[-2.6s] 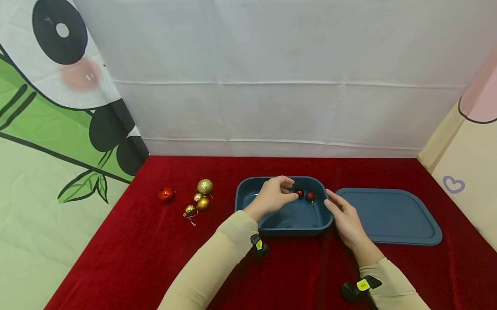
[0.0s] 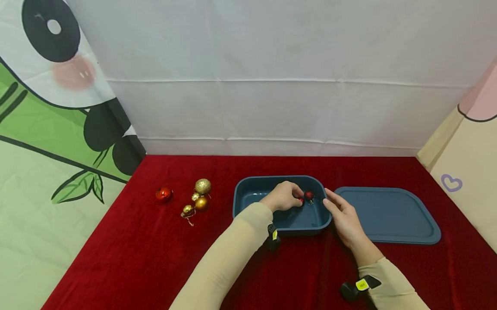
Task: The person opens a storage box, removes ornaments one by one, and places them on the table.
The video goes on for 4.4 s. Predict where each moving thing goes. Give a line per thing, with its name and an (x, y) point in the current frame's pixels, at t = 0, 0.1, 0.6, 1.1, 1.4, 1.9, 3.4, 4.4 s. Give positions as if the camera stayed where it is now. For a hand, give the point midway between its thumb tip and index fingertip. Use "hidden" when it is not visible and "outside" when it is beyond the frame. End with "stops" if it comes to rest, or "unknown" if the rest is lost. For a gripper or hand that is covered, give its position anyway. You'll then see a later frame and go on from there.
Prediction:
small red ball ornament: (301, 199) (301, 199) (300, 198) (291, 193) (286, 191) (270, 189) (218, 186) (184, 197)
left hand: (296, 199) (296, 199) (294, 197) (286, 192) (278, 188) (264, 186) (210, 183) (176, 190)

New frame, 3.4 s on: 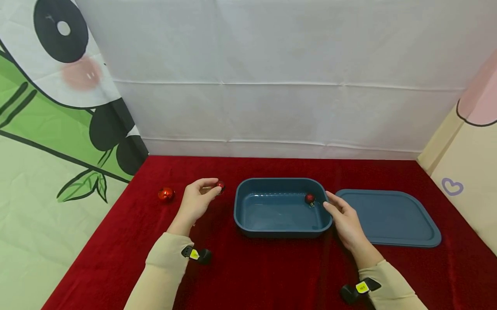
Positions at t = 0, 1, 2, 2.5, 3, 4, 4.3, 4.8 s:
small red ball ornament: (221, 186) (186, 197) (189, 201) stops
left hand: (212, 184) (178, 190) (179, 190) (190, 185) (209, 182) (249, 183) (258, 183) (271, 184)

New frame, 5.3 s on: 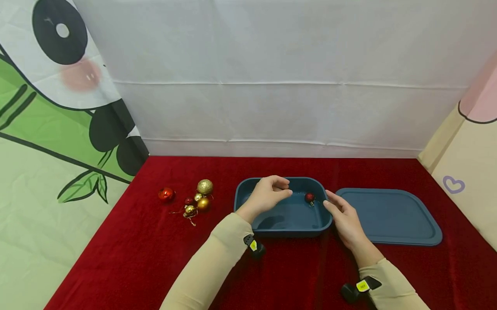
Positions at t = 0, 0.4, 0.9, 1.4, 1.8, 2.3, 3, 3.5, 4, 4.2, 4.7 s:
small red ball ornament: (310, 198) (310, 198) (310, 198) (310, 198) (311, 197) (313, 201) (317, 202) (313, 196) (301, 189) (298, 188) (284, 187)
left hand: (283, 187) (292, 189) (300, 192) (304, 192) (303, 192) (306, 198) (310, 200) (305, 194) (294, 186) (290, 185) (276, 184)

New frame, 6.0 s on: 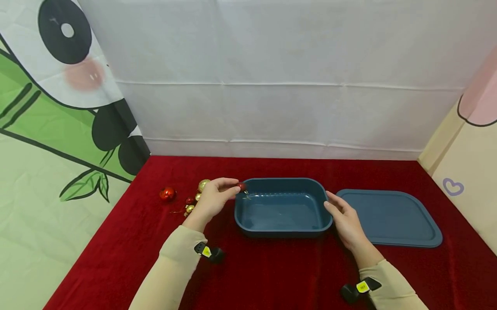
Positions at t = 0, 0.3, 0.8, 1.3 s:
small red ball ornament: (241, 187) (229, 186) (207, 187) hidden
left hand: (232, 185) (220, 185) (198, 184) unknown

